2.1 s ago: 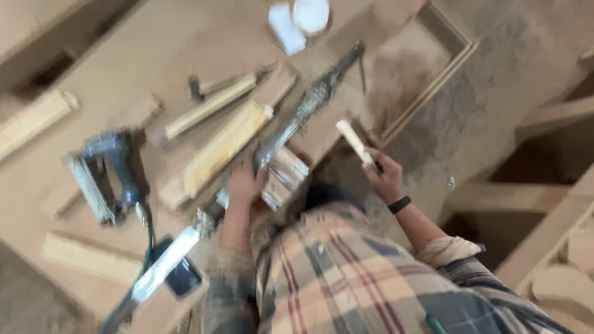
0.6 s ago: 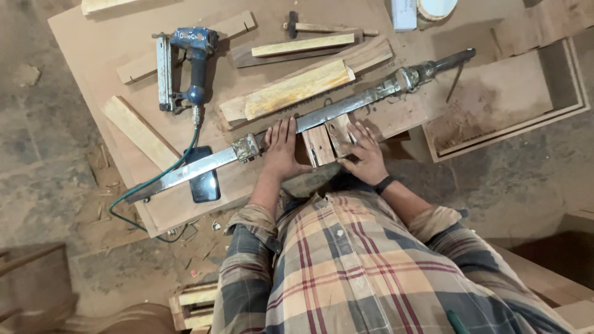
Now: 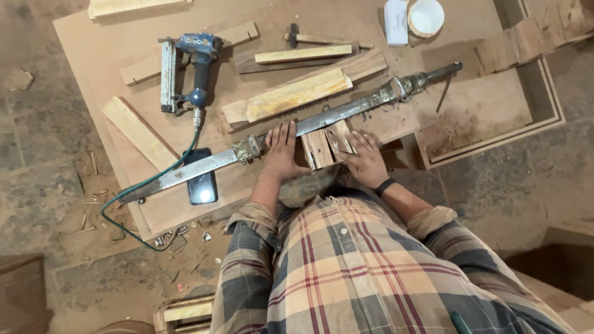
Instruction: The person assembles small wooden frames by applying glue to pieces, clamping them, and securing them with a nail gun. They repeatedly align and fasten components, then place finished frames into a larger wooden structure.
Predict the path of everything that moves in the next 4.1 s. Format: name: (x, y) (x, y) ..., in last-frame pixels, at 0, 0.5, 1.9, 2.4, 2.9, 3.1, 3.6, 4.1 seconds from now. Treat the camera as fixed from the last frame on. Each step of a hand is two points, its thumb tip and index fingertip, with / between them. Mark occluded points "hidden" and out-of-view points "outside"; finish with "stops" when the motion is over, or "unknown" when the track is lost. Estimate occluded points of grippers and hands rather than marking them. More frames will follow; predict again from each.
right hand: (344, 159)/(334, 144) (337, 161)/(331, 143) (338, 165)/(333, 140) (343, 160)/(337, 143) (352, 157)/(338, 144) (354, 155)/(342, 139) (366, 156)/(352, 141) (363, 160)/(358, 150)

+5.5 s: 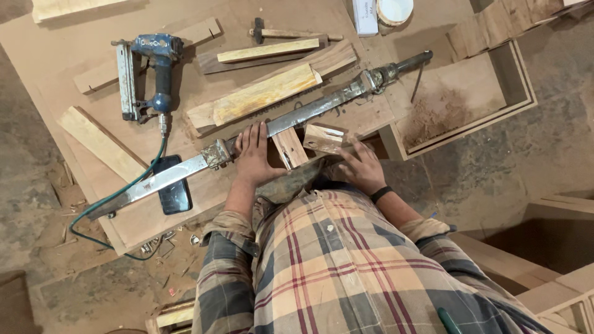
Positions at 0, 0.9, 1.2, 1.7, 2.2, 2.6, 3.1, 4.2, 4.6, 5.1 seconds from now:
yellowish tenoned wooden rail: (265, 95) (265, 95) (265, 95) (265, 95) (265, 95) (265, 95) (260, 87) (395, 151) (406, 124) (374, 161)
left hand: (288, 174)/(262, 122) (285, 174)/(260, 123) (284, 174)/(259, 123) (301, 184)/(274, 157) (320, 173)/(282, 150) (314, 164)/(282, 147) (253, 189)/(243, 183) (172, 198)/(165, 193) (200, 192)/(197, 191) (317, 150)/(322, 122)
right hand: (342, 168)/(340, 149) (342, 173)/(336, 154) (334, 163)/(331, 141) (339, 177)/(335, 141) (341, 172)/(330, 140) (338, 137)/(330, 123) (289, 87)/(278, 68) (435, 136)/(414, 129) (427, 127)/(404, 107) (358, 139)/(333, 156)

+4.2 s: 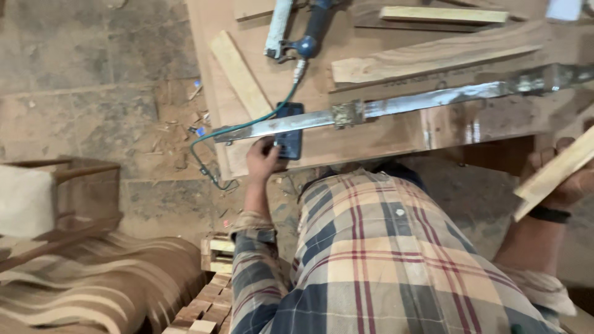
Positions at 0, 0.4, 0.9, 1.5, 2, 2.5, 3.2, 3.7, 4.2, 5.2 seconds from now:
pinkish mortised wooden block: (436, 127) (436, 127) (432, 127) (428, 127) (428, 123) (432, 121) (430, 119) (421, 120) hidden hidden
pale dark-veined mortised wooden block: (466, 123) (466, 123) (466, 123) (466, 123) (466, 123) (466, 123) (458, 115) (471, 126) (434, 97) (591, 121)
yellowish tenoned wooden rail: (562, 169) outside (567, 175) (542, 161) (496, 153) (467, 144) (461, 145) (437, 144) (426, 141) (483, 140)
left hand: (278, 144)/(272, 137) (316, 147)/(312, 145) (480, 141)/(511, 113) (418, 166)/(424, 115) (420, 155)/(418, 108) (422, 156)/(422, 109) (421, 153)/(431, 119) (419, 149)/(415, 121) (414, 149)/(397, 109) (479, 162)/(477, 107)
right hand: outside/(592, 150) outside (532, 143)/(484, 153) (487, 158)/(503, 135) (455, 156)/(461, 132) (438, 147)/(444, 127) (468, 132)/(466, 113) (466, 151)/(481, 103) (427, 120)/(440, 69) (587, 169)/outside

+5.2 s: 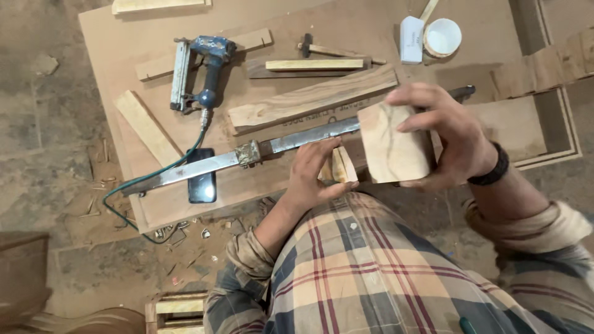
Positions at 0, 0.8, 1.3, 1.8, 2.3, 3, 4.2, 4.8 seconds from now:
pale dark-veined mortised wooden block: (394, 142) (365, 149) (369, 144) (370, 143) (372, 146) (370, 145) (350, 165) (477, 115)
yellowish tenoned wooden rail: (341, 166) (344, 166) (346, 166) (347, 164) (354, 171) (357, 165) (354, 172) (394, 154)
left hand: (354, 185)/(337, 138) (355, 181)/(341, 137) (355, 182)/(345, 137) (357, 183)/(346, 139) (360, 189)/(350, 145) (368, 181)/(349, 131) (363, 180)/(356, 145) (331, 167)/(327, 172)
right hand: (406, 181)/(404, 125) (379, 178)/(348, 144) (384, 179)/(351, 139) (378, 182)/(354, 139) (389, 176)/(358, 141) (382, 177)/(369, 151) (315, 203)/(280, 139) (463, 144)/(500, 92)

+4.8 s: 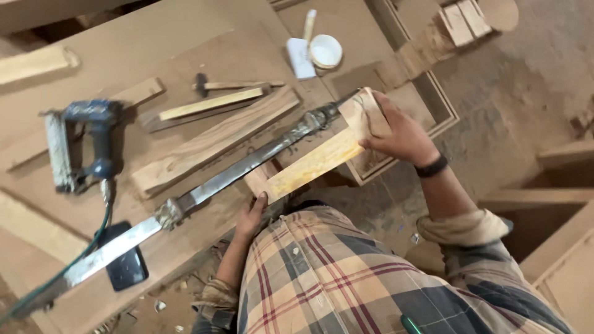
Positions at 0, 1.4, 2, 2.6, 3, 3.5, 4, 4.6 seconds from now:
pinkish mortised wooden block: (263, 179) (191, 203) (185, 192) (182, 186) (186, 189) stops
pale dark-veined mortised wooden block: (365, 115) (305, 134) (294, 122) (290, 124) (289, 122) (296, 121) stops
yellowish tenoned wooden rail: (313, 165) (259, 173) (250, 161) (252, 164) (252, 163) stops
dark wooden strip with pale batten: (209, 108) (209, 108) (209, 108) (209, 108) (209, 108) (206, 105) (189, 79) (275, 191)
left hand: (263, 194)/(262, 199) (216, 217)/(179, 219) (209, 207)/(177, 182) (208, 209)/(203, 182) (209, 214)/(203, 182) (209, 214)/(193, 177) (206, 239)/(160, 246) (220, 225)/(218, 221)
right hand: (363, 143)/(375, 92) (312, 131)/(337, 131) (309, 144)/(296, 123) (305, 144)/(285, 129) (307, 145)/(285, 129) (257, 128)/(247, 94) (239, 75)/(242, 66) (327, 168)/(320, 164)

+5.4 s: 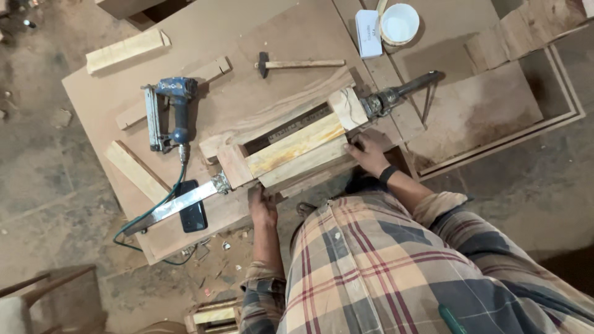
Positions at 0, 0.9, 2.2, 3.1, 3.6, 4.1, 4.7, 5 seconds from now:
long metal bar clamp: (281, 153) (281, 153) (303, 134) (297, 125) (300, 152) (322, 178) (289, 130) hidden
left hand: (255, 177)/(255, 177) (257, 174)/(255, 177) (304, 166)/(293, 135) (307, 177)/(301, 149) (306, 178)/(304, 150) (309, 174)/(306, 148) stops
right hand: (343, 143)/(350, 141) (346, 138)/(347, 131) (451, 76)/(444, 75) (463, 63)/(459, 69) (430, 58)/(428, 57) (452, 145)/(456, 139) (512, 2)/(486, 11) unknown

